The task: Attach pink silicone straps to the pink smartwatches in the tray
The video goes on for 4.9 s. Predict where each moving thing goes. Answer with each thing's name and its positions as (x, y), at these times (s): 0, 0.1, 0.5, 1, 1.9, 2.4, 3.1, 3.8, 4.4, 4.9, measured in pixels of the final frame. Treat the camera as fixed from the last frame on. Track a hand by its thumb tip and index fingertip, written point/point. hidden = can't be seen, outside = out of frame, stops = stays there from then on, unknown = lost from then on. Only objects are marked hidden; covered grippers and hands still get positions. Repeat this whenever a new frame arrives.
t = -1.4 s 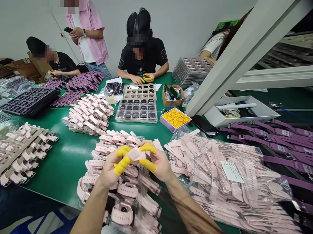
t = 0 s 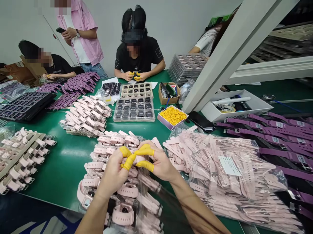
pink smartwatch with strap: (136, 159) (136, 159) (138, 159) (139, 158) (134, 169) (135, 170) (109, 195) (102, 220) (105, 215) (105, 215)
pink smartwatch with strap: (86, 198) (86, 198) (86, 198) (86, 198) (86, 198) (86, 198) (86, 198) (86, 198) (90, 202) outside
left hand: (133, 156)/(131, 164) (134, 156)/(132, 163) (136, 157)/(134, 164) (132, 156)/(133, 161) (136, 163)/(121, 162) (135, 168)/(125, 163) (103, 195)/(111, 184) (104, 214)/(113, 215) (84, 192)/(83, 190) outside
right hand: (137, 165)/(134, 155) (137, 164)/(134, 156) (136, 163)/(134, 155) (139, 164)/(136, 154) (140, 180)/(135, 166) (137, 177)/(132, 165) (145, 175)/(142, 156) (146, 174)/(143, 156) (144, 171)/(139, 159) (140, 174)/(134, 165)

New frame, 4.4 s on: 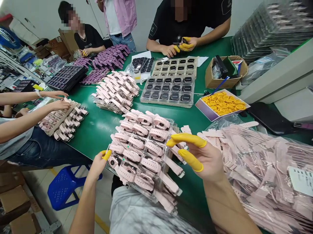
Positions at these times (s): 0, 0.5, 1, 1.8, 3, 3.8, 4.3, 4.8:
pink smartwatch with strap: (113, 162) (102, 177) (144, 138) (175, 133) (174, 138) (172, 138) (157, 132) (158, 133)
left hand: (110, 153)/(109, 152) (87, 185)/(79, 182) (129, 114)/(124, 108) (160, 135)/(176, 121) (163, 136)/(173, 131) (171, 146)/(182, 126) (138, 117)/(145, 112) (138, 114)/(144, 112)
right hand: (177, 150)/(174, 137) (173, 152)/(170, 141) (167, 154)/(158, 147) (181, 140)/(179, 126) (179, 133)/(176, 128) (169, 138)/(173, 133) (160, 140)/(161, 132) (162, 142)/(164, 136)

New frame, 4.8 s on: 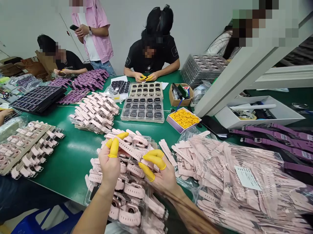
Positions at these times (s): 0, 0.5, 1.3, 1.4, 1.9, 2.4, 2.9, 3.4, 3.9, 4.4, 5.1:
pink smartwatch with strap: (137, 156) (136, 156) (149, 157) (149, 155) (144, 155) (148, 159) (149, 161) (148, 161) (146, 158) (146, 163) (146, 168)
left hand: (116, 140)/(122, 136) (121, 142)/(125, 137) (142, 159)/(145, 143) (140, 154)/(142, 142) (140, 157)/(144, 158) (144, 155)/(138, 160) (147, 159)/(142, 163) (147, 157)/(141, 164) (143, 156)/(142, 161) (142, 158)/(139, 163) (150, 170)/(136, 160)

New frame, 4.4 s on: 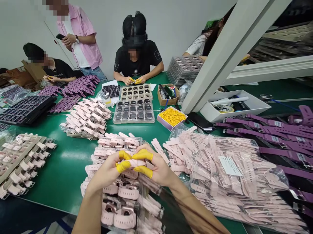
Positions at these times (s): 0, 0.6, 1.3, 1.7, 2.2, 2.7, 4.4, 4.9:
pink smartwatch with strap: (109, 215) (109, 215) (109, 215) (109, 215) (109, 215) (109, 215) (109, 215) (62, 227)
pink smartwatch with strap: (136, 164) (136, 169) (134, 170) (130, 170) (130, 171) (116, 170) (86, 206) (45, 219)
clear plastic tray of watches: (116, 180) (116, 180) (116, 180) (116, 180) (116, 180) (116, 180) (117, 182) (81, 188)
left hand: (132, 160)/(130, 165) (139, 170)/(127, 162) (140, 165)/(128, 162) (132, 156)/(125, 157) (135, 150)/(132, 157) (111, 164)/(112, 159) unknown
right hand: (137, 170)/(133, 160) (138, 178)/(134, 167) (138, 181)/(134, 168) (137, 178)/(131, 165) (139, 170)/(133, 169) (142, 174)/(135, 167) (143, 143)/(142, 140) (146, 145)/(143, 139)

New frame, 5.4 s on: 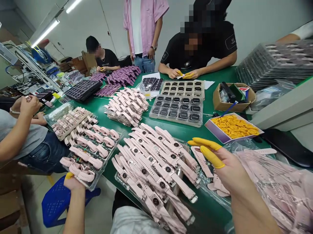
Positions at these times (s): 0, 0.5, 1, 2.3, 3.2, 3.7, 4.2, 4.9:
pink smartwatch with strap: (76, 171) (91, 157) (99, 152) stops
pink smartwatch with strap: (66, 162) (83, 151) (91, 148) stops
clear plastic tray of watches: (91, 152) (101, 144) (107, 141) stops
pink smartwatch with strap: (175, 144) (175, 144) (188, 134) (196, 143) (197, 145) (198, 145) (192, 144) (176, 145)
left hand: (75, 166)/(82, 158) (86, 156)/(87, 155) (113, 158)/(116, 154) (190, 148)/(198, 139) (185, 149)/(200, 134) (187, 149)/(204, 137) (188, 150)/(199, 140) (159, 125)/(162, 123)
right hand: (199, 147)/(194, 140) (189, 157)/(189, 159) (200, 144)/(197, 144) (204, 146)/(199, 139) (204, 143)/(198, 140) (204, 143)/(199, 141) (191, 146)/(188, 141) (179, 151)/(177, 142)

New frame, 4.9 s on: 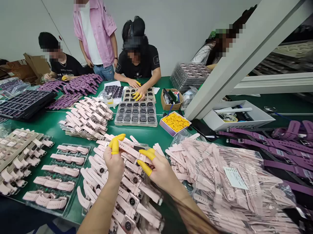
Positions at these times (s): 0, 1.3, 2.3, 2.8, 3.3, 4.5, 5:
pink smartwatch with strap: (137, 155) (148, 155) (137, 153) (137, 153) (142, 152) (142, 156) (149, 157)
left hand: (118, 140)/(122, 136) (148, 158)/(150, 147) (137, 145)/(133, 147) (135, 146)/(131, 147) (142, 154)/(142, 148) (135, 154)/(135, 162) (143, 155)/(142, 159)
right hand: (140, 161)/(137, 152) (154, 153)/(153, 153) (142, 158)/(139, 155) (141, 159)/(138, 156) (145, 157)/(143, 154) (146, 160)/(144, 152) (148, 163)/(144, 153)

